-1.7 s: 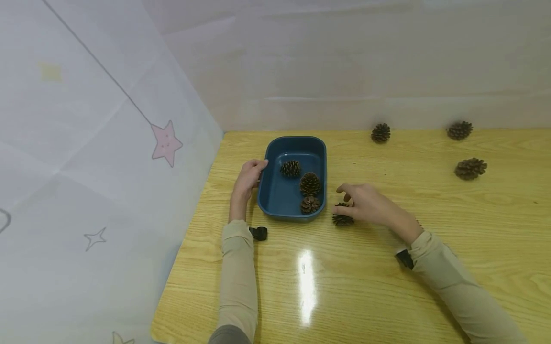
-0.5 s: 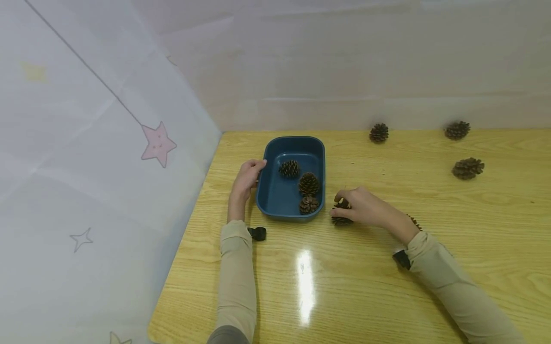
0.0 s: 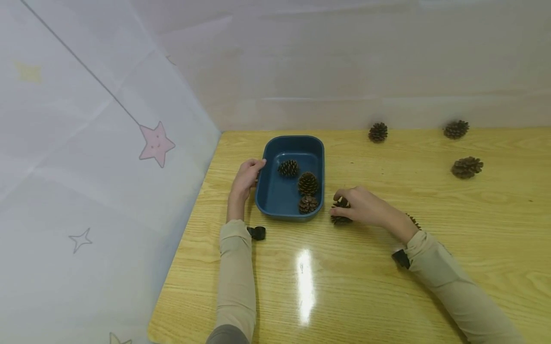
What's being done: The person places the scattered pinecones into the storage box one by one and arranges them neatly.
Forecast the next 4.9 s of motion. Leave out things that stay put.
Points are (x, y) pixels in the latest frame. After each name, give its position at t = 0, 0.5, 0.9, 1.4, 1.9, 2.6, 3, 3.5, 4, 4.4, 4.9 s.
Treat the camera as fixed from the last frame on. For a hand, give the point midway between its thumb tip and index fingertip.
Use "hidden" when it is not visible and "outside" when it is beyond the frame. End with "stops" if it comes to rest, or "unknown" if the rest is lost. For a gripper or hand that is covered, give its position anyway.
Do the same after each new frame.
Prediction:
small brown pinecone: (340, 212) (340, 209) (341, 204) (341, 194) (331, 178) (321, 174) (316, 172) (310, 171) (305, 175) (299, 178) (297, 182)
right hand: (325, 207) (323, 203) (324, 199) (324, 189) (314, 174) (304, 168) (298, 166) (292, 165) (286, 170) (283, 176) (281, 179)

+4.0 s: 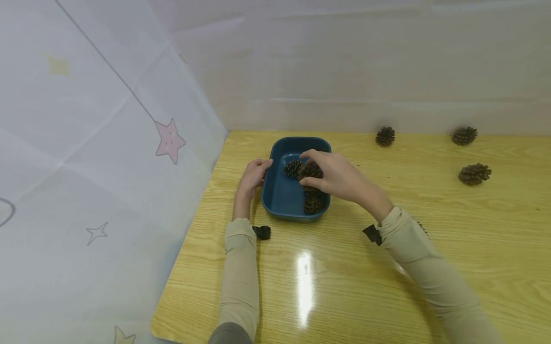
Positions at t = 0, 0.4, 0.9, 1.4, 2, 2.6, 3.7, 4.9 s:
small brown pinecone: (312, 176) (306, 179) (304, 182) (302, 186) (302, 189) (300, 194) (296, 200) (294, 205)
right hand: (293, 170) (290, 176) (288, 179) (286, 184) (286, 187) (285, 194) (283, 201) (321, 181)

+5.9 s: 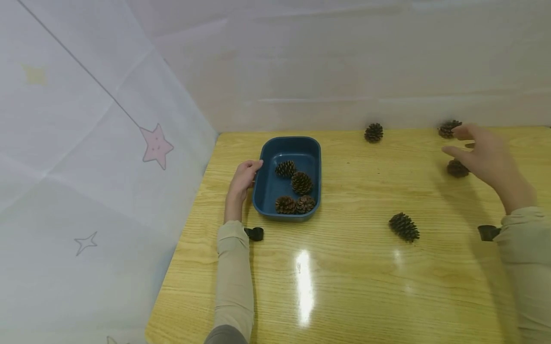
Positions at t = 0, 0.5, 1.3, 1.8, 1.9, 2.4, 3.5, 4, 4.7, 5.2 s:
elongated brown pinecone: (458, 168) (458, 168) (458, 168) (462, 167) (462, 167) (461, 166) (463, 166) (463, 165) (466, 163) (465, 160)
right hand: (439, 139) (468, 145) (464, 156) (460, 161) (460, 162) (459, 162) (461, 162) (462, 163) (464, 160) (465, 156)

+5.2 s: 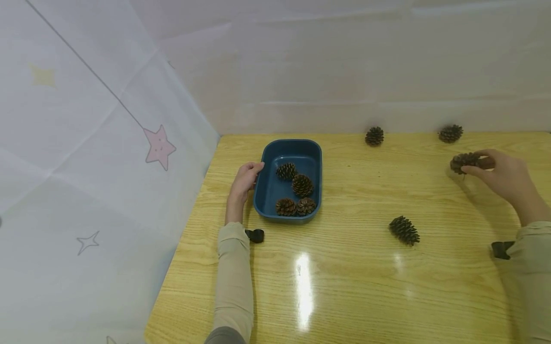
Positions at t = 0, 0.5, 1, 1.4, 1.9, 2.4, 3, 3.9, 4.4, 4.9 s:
elongated brown pinecone: (465, 163) (463, 157) (462, 155) (461, 152) (459, 148) (456, 146) (453, 145) (444, 144) (432, 144) (421, 143)
right hand: (465, 159) (463, 154) (463, 151) (461, 146) (457, 144) (456, 143) (453, 142) (443, 140) (428, 142) (417, 142)

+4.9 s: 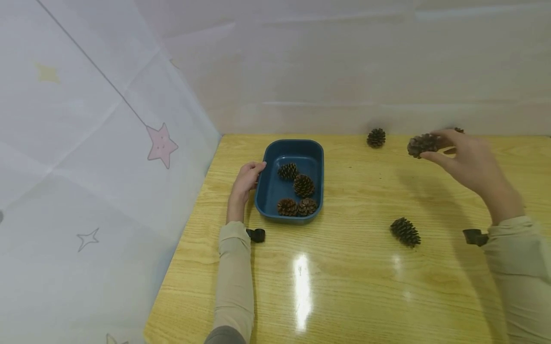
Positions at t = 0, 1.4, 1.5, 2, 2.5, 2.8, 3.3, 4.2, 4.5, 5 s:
elongated brown pinecone: (423, 145) (397, 146) (396, 145) (385, 147) (369, 149) (361, 151) (347, 153) (326, 162) (320, 164) (308, 173)
right hand: (419, 144) (393, 144) (391, 144) (378, 146) (363, 150) (354, 150) (341, 153) (318, 162) (313, 166) (301, 173)

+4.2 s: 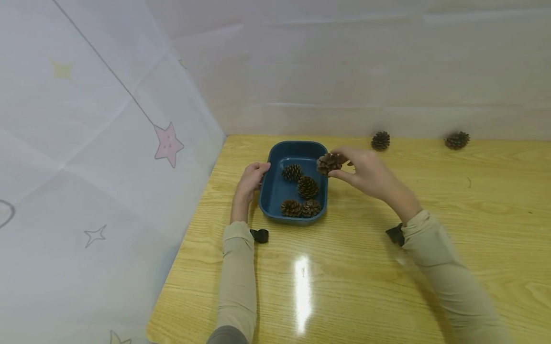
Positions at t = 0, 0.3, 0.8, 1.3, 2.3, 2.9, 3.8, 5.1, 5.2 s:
elongated brown pinecone: (331, 163) (325, 166) (313, 175) (304, 180) (293, 186) (291, 186) (294, 193) stops
right hand: (323, 164) (317, 168) (306, 175) (294, 182) (280, 186) (280, 186) (287, 190) (356, 164) (359, 166)

